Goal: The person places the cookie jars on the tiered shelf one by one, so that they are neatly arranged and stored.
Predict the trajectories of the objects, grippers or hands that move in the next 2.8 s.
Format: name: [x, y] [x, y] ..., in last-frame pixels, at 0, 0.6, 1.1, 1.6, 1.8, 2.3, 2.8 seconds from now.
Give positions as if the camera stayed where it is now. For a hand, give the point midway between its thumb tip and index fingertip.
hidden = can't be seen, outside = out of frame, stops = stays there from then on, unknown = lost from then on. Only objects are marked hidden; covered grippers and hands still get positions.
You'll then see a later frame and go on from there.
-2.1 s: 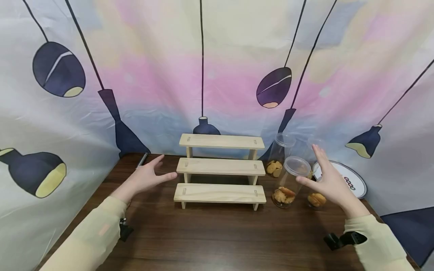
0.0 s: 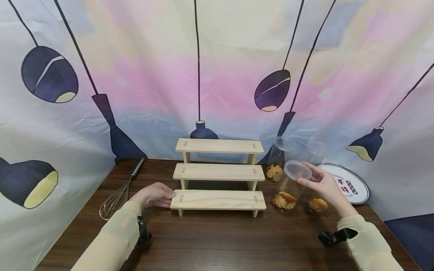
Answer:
tall clear jar of mixed cookies: [291, 186] [294, 180] [299, 167] [291, 147] [284, 140] [260, 132] [240, 125]
right hand: [296, 171] [302, 163] [307, 147] [299, 126] [291, 117] [264, 107] [243, 102]

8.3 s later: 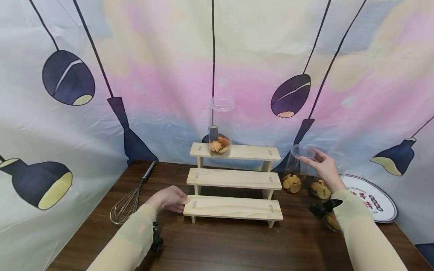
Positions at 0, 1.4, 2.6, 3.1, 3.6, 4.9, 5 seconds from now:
tall clear jar of golden cookies: [297, 169] [312, 149] [283, 135] [268, 132] [262, 130] stops
right hand: [303, 152] [324, 127] [289, 109] [272, 107] [266, 105] [274, 107] [279, 109]

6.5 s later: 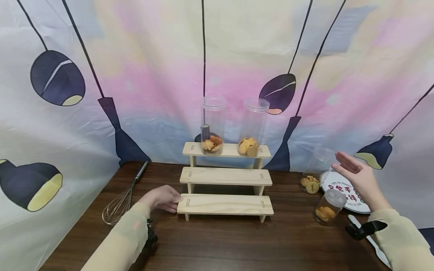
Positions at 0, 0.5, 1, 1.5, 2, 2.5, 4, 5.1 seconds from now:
tall clear jar with round printed cookie: [317, 170] [317, 170] [317, 170] [317, 170] [317, 170] [318, 170] [327, 160] [317, 153]
right hand: [332, 159] [339, 158] [344, 161] [340, 160] [333, 158] [328, 160] [343, 150] [332, 139]

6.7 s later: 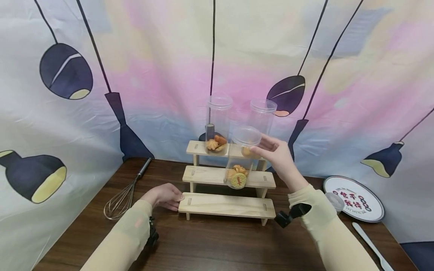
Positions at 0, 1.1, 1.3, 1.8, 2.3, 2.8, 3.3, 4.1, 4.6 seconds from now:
tall clear jar with round printed cookie: [241, 157] [218, 156] stops
right hand: [247, 140] [221, 138] [222, 138] [247, 146] [283, 163] [316, 180] [339, 190] [333, 202] [331, 203]

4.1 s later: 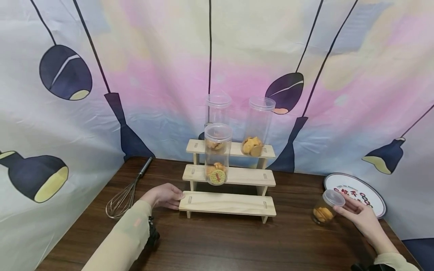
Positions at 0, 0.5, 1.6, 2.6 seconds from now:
small clear cookie jar: [328, 207] [327, 209] [294, 187] [254, 168]
right hand: [333, 199] [332, 200] [298, 176] [257, 156]

